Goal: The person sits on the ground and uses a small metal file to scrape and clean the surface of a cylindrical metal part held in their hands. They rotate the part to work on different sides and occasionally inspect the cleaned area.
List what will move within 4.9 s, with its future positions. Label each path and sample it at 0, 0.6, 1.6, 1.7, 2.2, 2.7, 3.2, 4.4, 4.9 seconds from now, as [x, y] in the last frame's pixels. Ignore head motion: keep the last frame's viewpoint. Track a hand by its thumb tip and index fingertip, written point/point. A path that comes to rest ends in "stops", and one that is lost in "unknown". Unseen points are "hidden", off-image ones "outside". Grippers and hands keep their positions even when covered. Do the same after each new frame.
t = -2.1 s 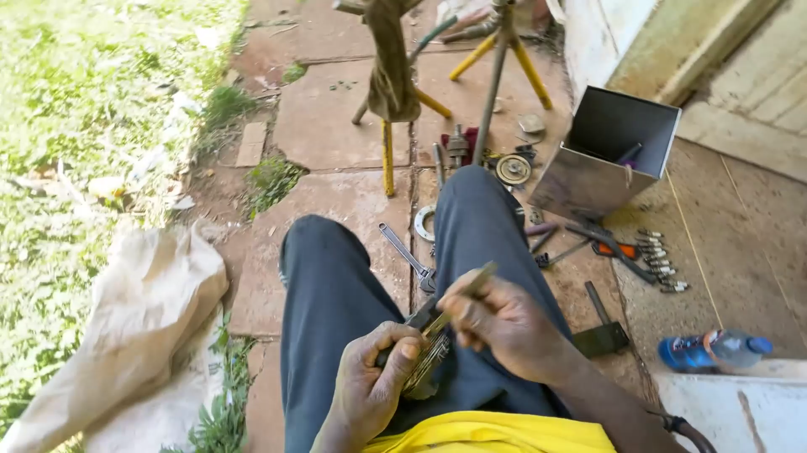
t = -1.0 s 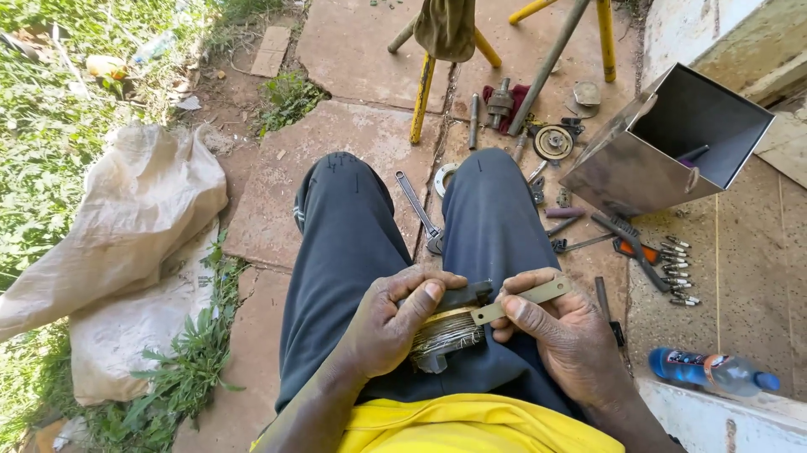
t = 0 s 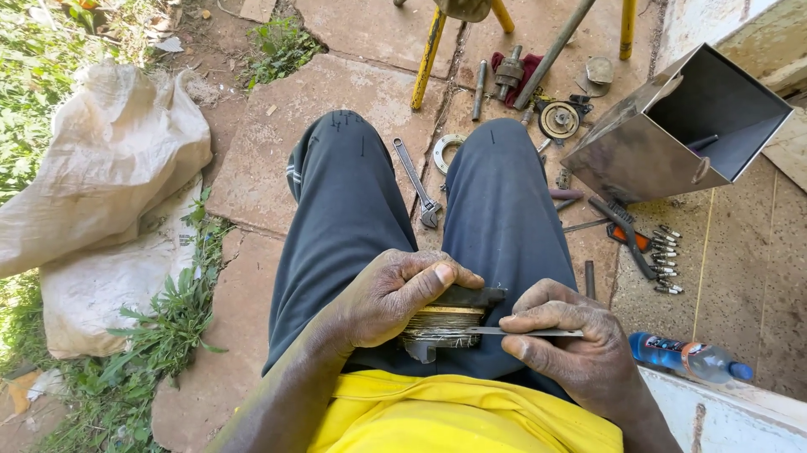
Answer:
flat metal file with holes: [520, 332] [527, 318] [527, 322] [523, 324] [515, 341] [519, 345] [517, 348] [536, 347] [518, 347]
left hand: [450, 272]/[475, 287] [446, 259]/[474, 283] [459, 276]/[469, 284] [457, 275]/[470, 283] [454, 271]/[471, 284] [454, 274]/[471, 281] [451, 274]/[470, 283] [464, 284]/[479, 292] [466, 288]/[483, 294]
right hand: [511, 349]/[505, 332] [514, 336]/[513, 322] [518, 335]/[525, 321] [510, 338]/[516, 329] [506, 345]/[493, 302] [498, 345]/[498, 331] [492, 349]/[490, 329] [514, 347]/[503, 325] [496, 350]/[488, 330]

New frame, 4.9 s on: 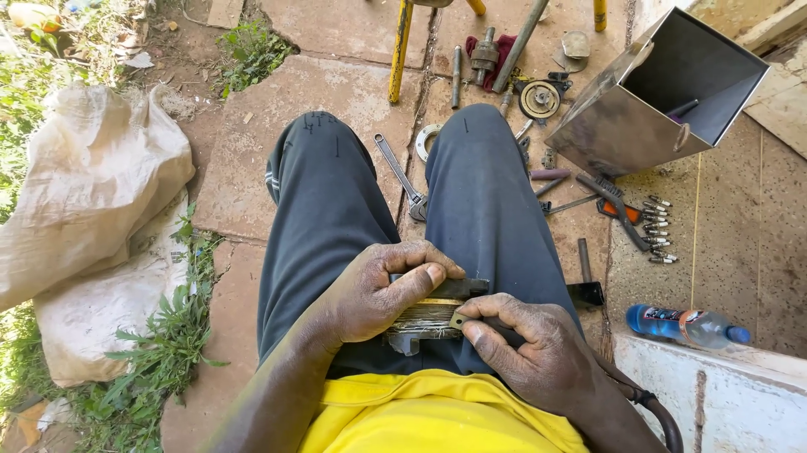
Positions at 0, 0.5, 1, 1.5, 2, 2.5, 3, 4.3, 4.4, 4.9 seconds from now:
wire-wound cylindrical metal part: [426, 315] [426, 317] [431, 321] [424, 320] [432, 322] [433, 326] stops
flat metal file with holes: [497, 330] [495, 339] [508, 340] [482, 341] [511, 348] [503, 353] [505, 355] [500, 359] [496, 358] [500, 351]
left hand: [437, 276]/[457, 280] [437, 268]/[455, 283] [447, 270]/[466, 290] [440, 259]/[461, 289] [444, 272]/[464, 290] [443, 282]/[467, 293] [443, 285]/[465, 296] [446, 289]/[466, 300] [448, 286]/[465, 298] [452, 280]/[464, 295]
right hand: [475, 334]/[466, 316] [467, 342]/[464, 317] [486, 345]/[479, 321] [449, 342]/[445, 316] [485, 365]/[484, 333] [477, 369]/[470, 337] [477, 371]/[477, 346] [474, 370]/[472, 347] [468, 368]/[467, 346] [473, 363]/[475, 338]

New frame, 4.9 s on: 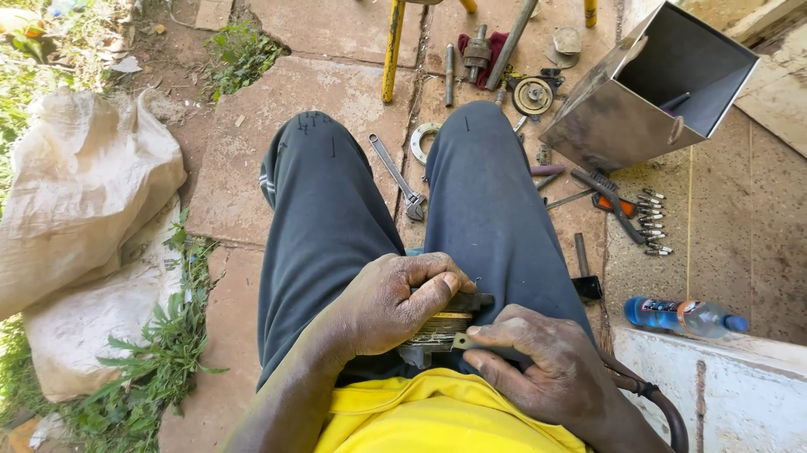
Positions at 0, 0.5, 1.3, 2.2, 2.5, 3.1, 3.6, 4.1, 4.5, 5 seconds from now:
wire-wound cylindrical metal part: [438, 327] [439, 324] [439, 326] [440, 326] [444, 328] [443, 325] [434, 323] [433, 325] [442, 331] [462, 321]
flat metal file with holes: [499, 350] [482, 349] [497, 345] [496, 346] [481, 351] [523, 318] [507, 330] [517, 317] [498, 308] [506, 307]
left hand: [449, 280]/[462, 294] [457, 265]/[460, 292] [458, 265]/[460, 292] [462, 268]/[460, 291] [466, 270]/[452, 308] [439, 288]/[458, 288] [446, 285]/[445, 297] [431, 273]/[440, 300] [418, 328]/[448, 287] [451, 358]/[464, 336]
right hand: [472, 363]/[474, 338] [455, 359]/[455, 337] [470, 355]/[475, 332] [468, 358]/[471, 332] [460, 362]/[455, 341] [515, 331]/[512, 317] [501, 338]/[496, 324] [530, 318]/[510, 308] [512, 287]/[489, 300] [515, 284]/[498, 276]

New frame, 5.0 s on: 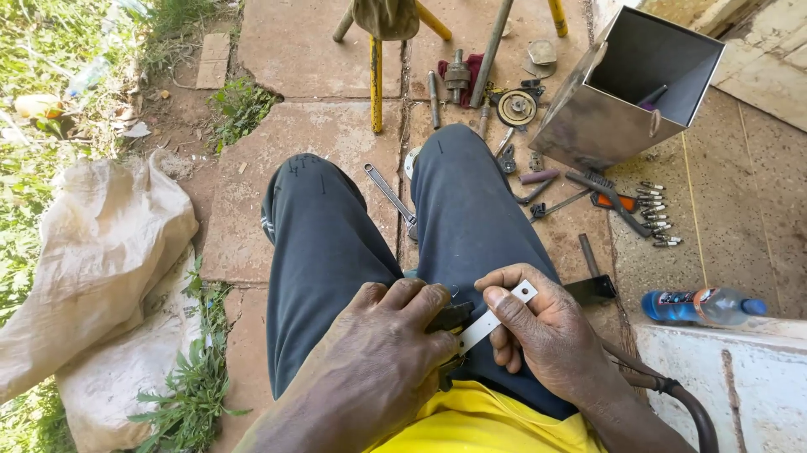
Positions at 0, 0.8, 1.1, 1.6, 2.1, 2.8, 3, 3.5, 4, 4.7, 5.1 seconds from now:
wire-wound cylindrical metal part: [449, 337] [442, 342] [425, 344] [424, 346] [421, 339] stops
flat metal file with holes: [493, 318] [492, 321] [487, 332] [496, 319] [490, 350] [481, 354] [483, 354] [471, 352] [478, 348] [464, 353] [485, 346]
left hand: [439, 376]/[451, 352] [434, 403]/[438, 364] [420, 391]/[411, 345] [415, 390]/[424, 335] [408, 379]/[416, 317] [407, 380]/[415, 322] [407, 382]/[415, 322] [404, 382]/[418, 322] [409, 384]/[422, 325] stops
right hand: [498, 295]/[483, 289] [484, 329]/[481, 298] [480, 344]/[469, 290] [499, 324]/[476, 312] [477, 364]/[473, 345] [465, 366]/[450, 340] [469, 364]/[451, 345] [452, 366]/[435, 349] [463, 357]/[447, 343] [448, 365]/[431, 351] [474, 351]/[456, 340]

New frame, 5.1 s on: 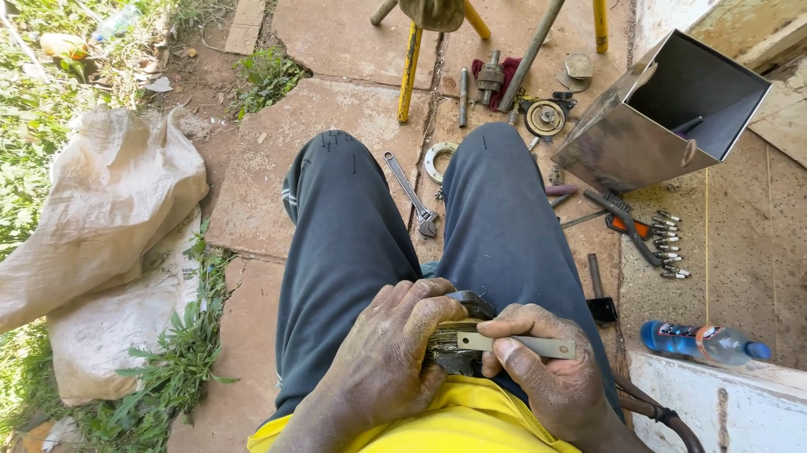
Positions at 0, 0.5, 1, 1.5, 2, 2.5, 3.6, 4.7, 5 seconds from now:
wire-wound cylindrical metal part: [453, 332] [451, 334] [459, 335] [463, 337] [469, 343] [461, 341] [468, 347] [453, 340] [456, 341]
flat metal file with holes: [517, 345] [501, 346] [522, 347] [529, 343] [532, 342] [530, 334] [514, 325] stops
left hand: [440, 368]/[463, 312] [441, 373]/[463, 312] [443, 369]/[468, 309] [451, 373]/[475, 313] [459, 379]/[481, 317] [447, 381]/[469, 316] [455, 381]/[459, 357] [449, 390]/[460, 354] [464, 385]/[443, 355]
right hand: [505, 348]/[487, 335] [488, 352]/[470, 336] [510, 348]/[493, 336] [521, 342]/[504, 330] [526, 341]/[510, 331] [526, 330]/[507, 320] [504, 323]/[490, 316] stops

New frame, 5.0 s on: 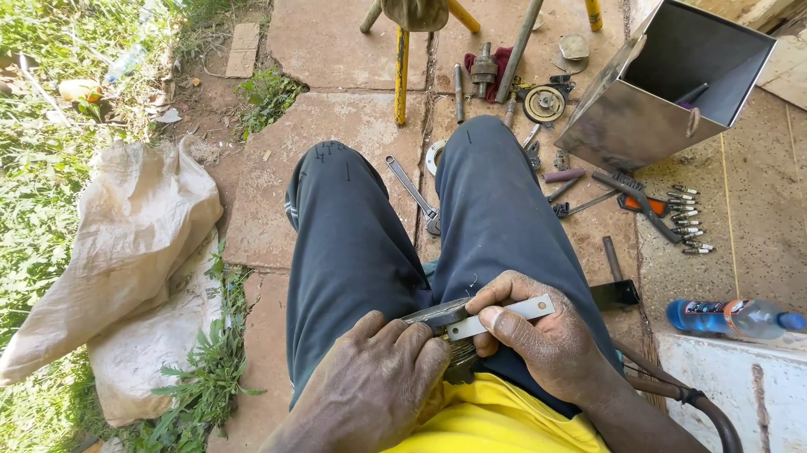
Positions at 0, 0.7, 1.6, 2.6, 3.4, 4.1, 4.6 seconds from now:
wire-wound cylindrical metal part: [446, 340] [442, 344] [423, 341] [431, 346] [428, 348] stops
flat metal file with holes: [501, 317] [499, 314] [491, 309] [514, 333] [507, 349] [492, 360] [497, 356]
left hand: [455, 383]/[434, 355] [420, 396]/[414, 383] [265, 314]/[274, 291] [415, 289]/[413, 333] [406, 287]/[420, 329] [385, 293]/[420, 329] [389, 295]/[424, 330]
right hand: [491, 317]/[477, 309] [491, 315]/[479, 307] [484, 307]/[470, 299] [504, 345]/[494, 327] [493, 362]/[483, 343] [458, 371]/[451, 357] [479, 369]/[472, 355]

